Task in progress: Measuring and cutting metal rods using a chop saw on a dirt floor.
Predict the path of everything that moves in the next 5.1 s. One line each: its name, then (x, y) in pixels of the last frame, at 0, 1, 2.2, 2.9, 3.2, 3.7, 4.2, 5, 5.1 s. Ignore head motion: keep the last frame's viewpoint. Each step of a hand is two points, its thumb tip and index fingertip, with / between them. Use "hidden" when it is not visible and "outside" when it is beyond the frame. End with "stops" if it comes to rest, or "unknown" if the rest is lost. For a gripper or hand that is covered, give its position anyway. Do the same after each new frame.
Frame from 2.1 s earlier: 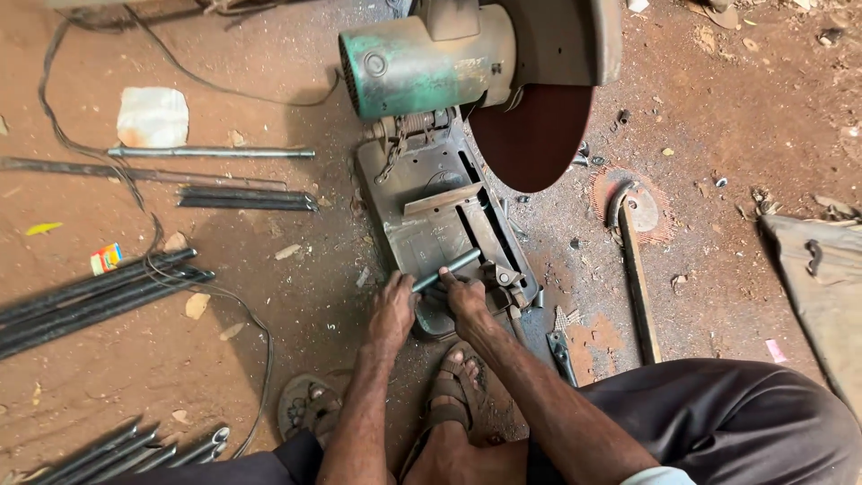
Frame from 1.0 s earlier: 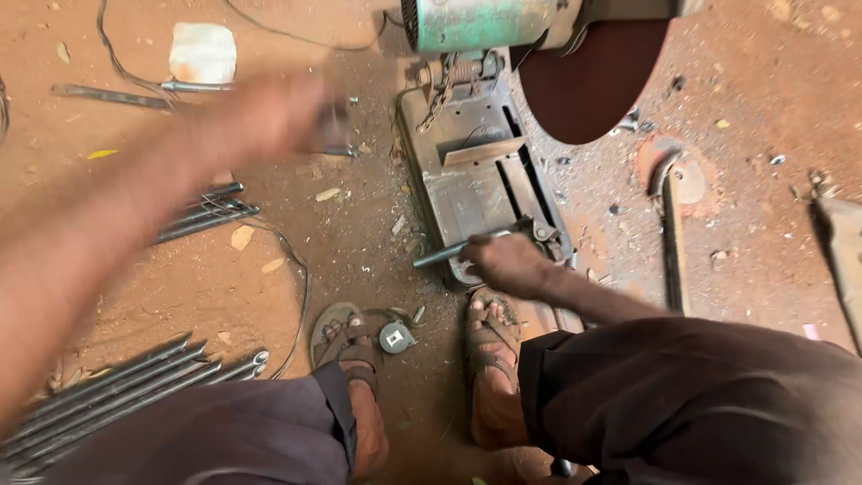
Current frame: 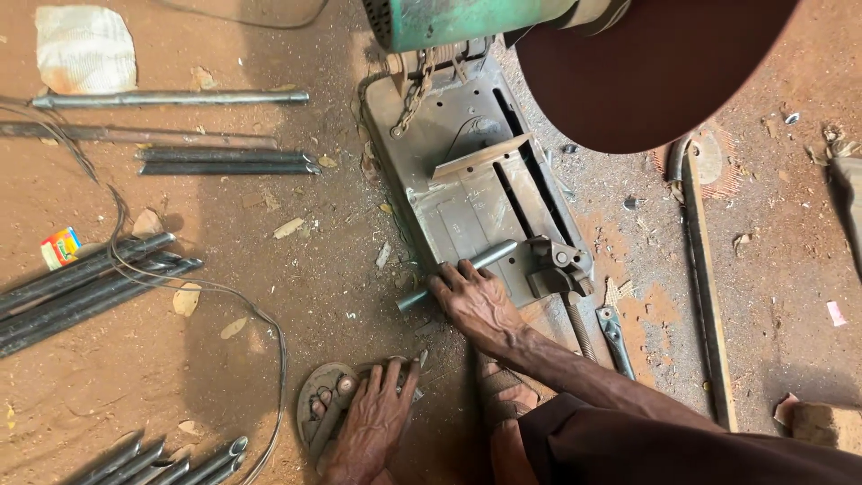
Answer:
green and silver tape measure: (401, 384) (390, 368) (392, 369) (403, 365) (404, 371) (406, 381) (392, 377) (396, 353) (395, 353)
left hand: (397, 404)/(409, 365) (420, 366)/(394, 358) (420, 361)/(397, 359) (425, 364)/(402, 337) (430, 366)/(412, 320) (431, 388)/(398, 326) (434, 383)/(377, 309) (404, 349)/(405, 358) (406, 348)/(405, 356)
right hand: (453, 295)/(437, 274) (467, 302)/(439, 276) (479, 312)/(448, 291) (448, 345)/(426, 322) (446, 342)/(446, 341) (447, 350)/(440, 345) (422, 373)/(418, 365) (500, 236)/(498, 232) (501, 238)/(498, 234)

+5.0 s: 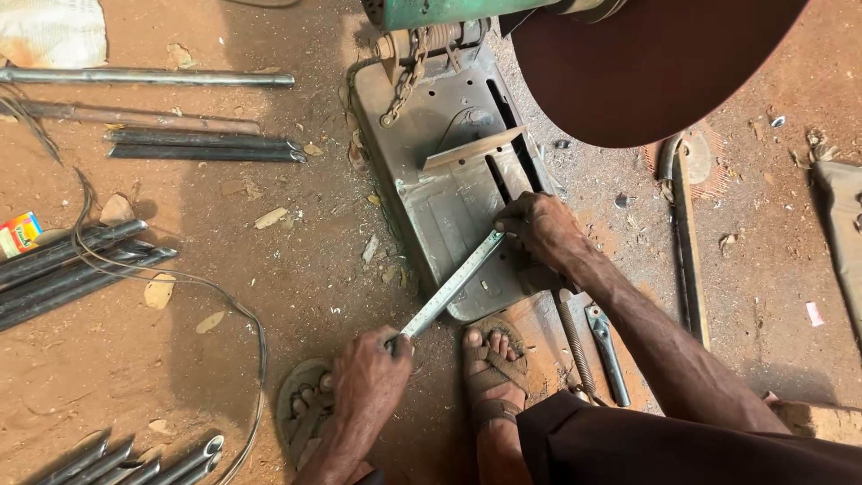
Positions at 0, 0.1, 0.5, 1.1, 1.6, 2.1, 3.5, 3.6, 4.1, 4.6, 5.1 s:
green and silver tape measure: (393, 346) (392, 347) (390, 346) (362, 341) stops
left hand: (400, 342)/(401, 351) (402, 340)/(401, 348) (398, 340)/(400, 342) (375, 333)/(379, 328) (370, 335)/(376, 334) (371, 333)/(375, 330) (385, 344)/(386, 343) (386, 344)/(387, 338) (387, 337)/(386, 337) (391, 339)/(387, 341) (381, 340)/(384, 339)
right hand: (501, 228)/(498, 224) (502, 230)/(498, 226) (506, 244)/(501, 236) (495, 286)/(500, 281) (490, 276)/(489, 269) (486, 271)/(488, 268) (475, 320)/(476, 310) (474, 320)/(474, 312) (477, 332)/(471, 315) (476, 333)/(469, 319) (496, 266)/(498, 264)

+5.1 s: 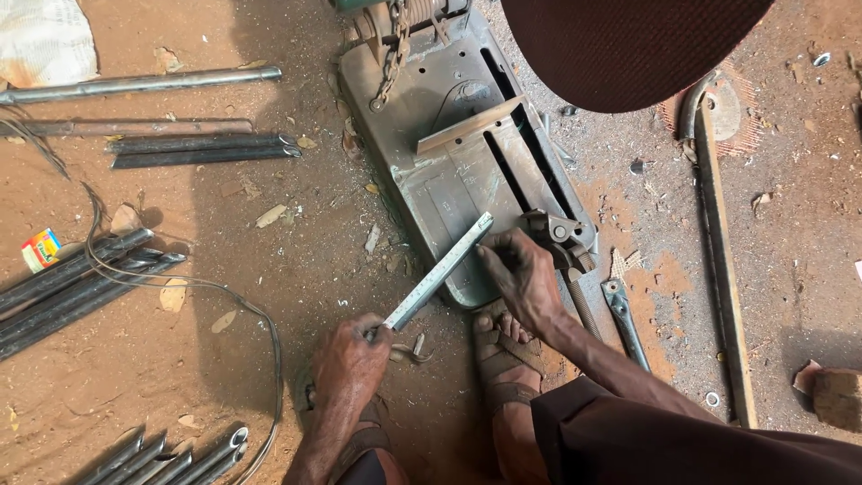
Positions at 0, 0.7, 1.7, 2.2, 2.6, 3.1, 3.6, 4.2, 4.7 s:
short steel rod: (446, 269) (446, 269) (446, 269) (441, 278) (474, 226) (465, 180) (461, 189) stops
green and silver tape measure: (370, 334) (374, 336) (370, 326) (347, 337) (327, 346) stops
chop saw head with green motor, disc and handle: (552, 9) (552, 9) (552, 9) (552, 9) (552, 9) (552, 9) (490, 108) (418, 221) (428, 224)
left hand: (379, 333)/(383, 332) (382, 334)/(386, 334) (384, 327)/(383, 330) (399, 273)/(402, 239) (426, 250)/(436, 223) (447, 210)/(442, 188) (449, 214)/(448, 195) (457, 220)/(458, 196) (454, 223)/(454, 206)
right hand: (483, 253)/(486, 250) (476, 254)/(480, 248) (483, 278)/(492, 263) (513, 340)/(519, 321) (524, 339)/(509, 321) outside unknown

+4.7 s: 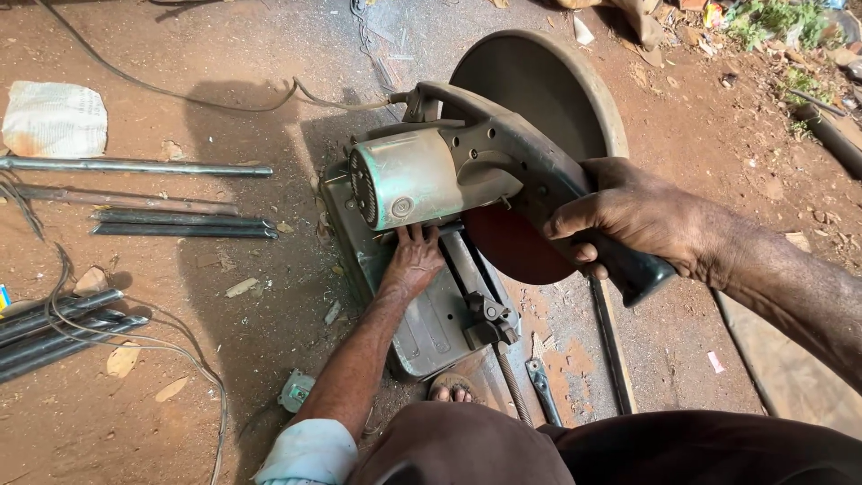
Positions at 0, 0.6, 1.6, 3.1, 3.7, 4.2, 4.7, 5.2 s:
short steel rod: (431, 233) hidden hidden hidden (408, 236) (423, 231) stops
chop saw head with green motor, disc and handle: (478, 168) (473, 179) (469, 189) (463, 201) (444, 122) (444, 133) (444, 145) (444, 157)
left hand: (426, 262)/(425, 249) (428, 272)/(433, 255) (423, 265)/(423, 246) (414, 267)/(411, 258) (410, 253)/(417, 233) (427, 251)/(408, 241) (422, 255)/(402, 231) (424, 256)/(410, 242)
right hand: (542, 229)/(546, 222) (536, 240)/(536, 215) (533, 259)/(535, 225) (527, 287)/(548, 231) (489, 52)/(485, 63) unknown

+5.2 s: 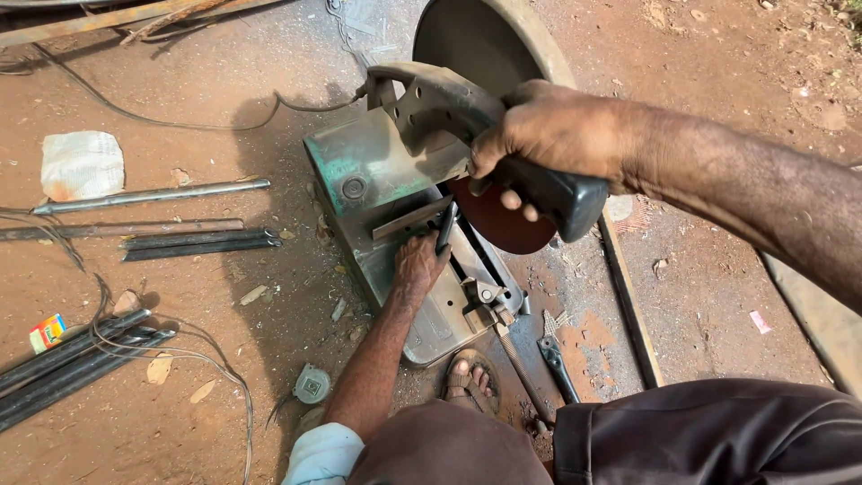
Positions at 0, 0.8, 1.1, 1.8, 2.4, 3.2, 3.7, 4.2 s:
chop saw head with green motor, disc and handle: (447, 148) (441, 166) (437, 166) (434, 165) (426, 170) (422, 173) (416, 180) (420, 188)
left hand: (451, 249)/(437, 236) (457, 251)/(442, 241) (458, 252)/(443, 243) (454, 253)/(442, 247) (446, 268)/(443, 257) (438, 282)/(444, 269) (446, 280)/(446, 270) (447, 277)/(449, 268)
right hand: (475, 166)/(479, 154) (489, 196)/(495, 173) (490, 206)/(496, 187) (486, 213)/(488, 192) (481, 230)/(486, 201) (485, 246)/(486, 218) (484, 259)/(481, 221) (489, 267)/(491, 221)

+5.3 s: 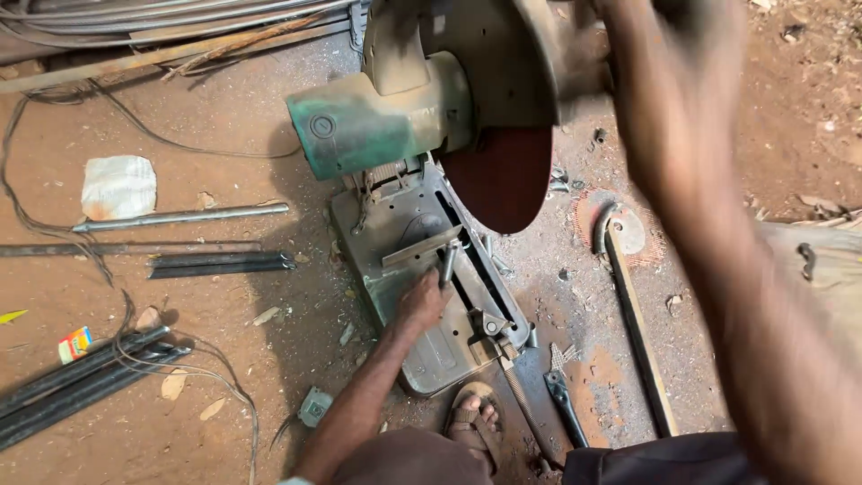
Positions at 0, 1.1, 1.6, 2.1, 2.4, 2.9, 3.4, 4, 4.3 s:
short steel rod: (447, 267) (582, 247) (556, 246) (570, 242) (563, 246) (568, 253) (561, 251) (571, 272) (585, 271)
chop saw head with green motor, disc and handle: (447, 115) (560, 96) (563, 102) (560, 102) (544, 113) (561, 118) (558, 115) (555, 110) (552, 118)
left hand: (442, 287)/(433, 276) outside outside outside outside outside outside outside outside
right hand: (556, 62)/(532, 89) (583, 241)/(564, 259) (556, 264)/(546, 252) (579, 256)/(574, 233) (575, 258)/(558, 249) (580, 261)/(557, 252) (559, 257)/(544, 253) (581, 265)/(558, 274) (590, 259)/(563, 276)

